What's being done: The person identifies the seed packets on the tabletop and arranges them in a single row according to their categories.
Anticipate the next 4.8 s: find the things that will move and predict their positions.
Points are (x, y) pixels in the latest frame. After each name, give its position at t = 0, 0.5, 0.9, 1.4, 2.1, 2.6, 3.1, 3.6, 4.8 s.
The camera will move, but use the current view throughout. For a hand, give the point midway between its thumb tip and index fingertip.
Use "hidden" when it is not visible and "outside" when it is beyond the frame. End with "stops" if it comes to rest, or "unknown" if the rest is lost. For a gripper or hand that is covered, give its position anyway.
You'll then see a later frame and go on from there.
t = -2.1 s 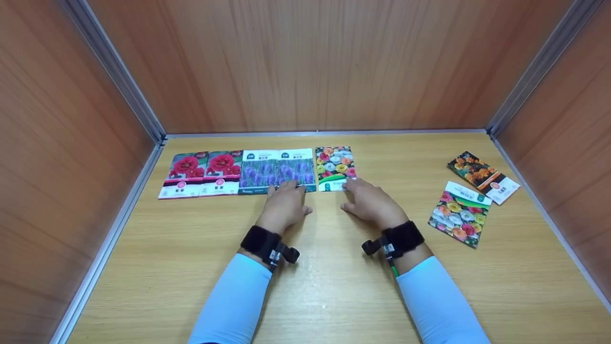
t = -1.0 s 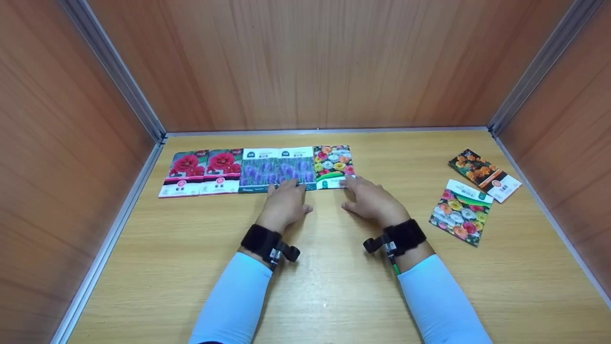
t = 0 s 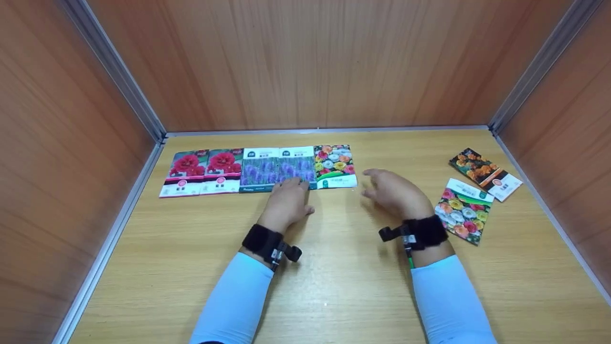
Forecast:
multicolored flower seed packet: (464, 210) (458, 206) (440, 193) (409, 178) (399, 172) (403, 170) (413, 174) (395, 170) (374, 164)
right hand: (360, 182) (433, 182) (413, 182) (410, 177) (398, 178) (399, 183) (411, 185) (386, 180) (364, 185)

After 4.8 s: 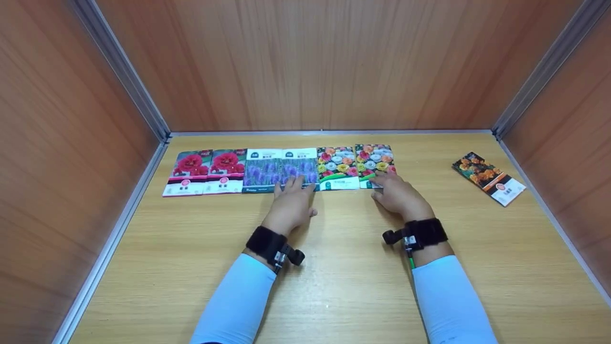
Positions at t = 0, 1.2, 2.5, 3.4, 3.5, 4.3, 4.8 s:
orange marigold seed packet: (489, 179) (489, 179) (469, 174) (432, 172) (431, 171) (414, 167) (413, 166)
right hand: (367, 187) (372, 185) (447, 190) (427, 194) (426, 193) (404, 181) (401, 183)

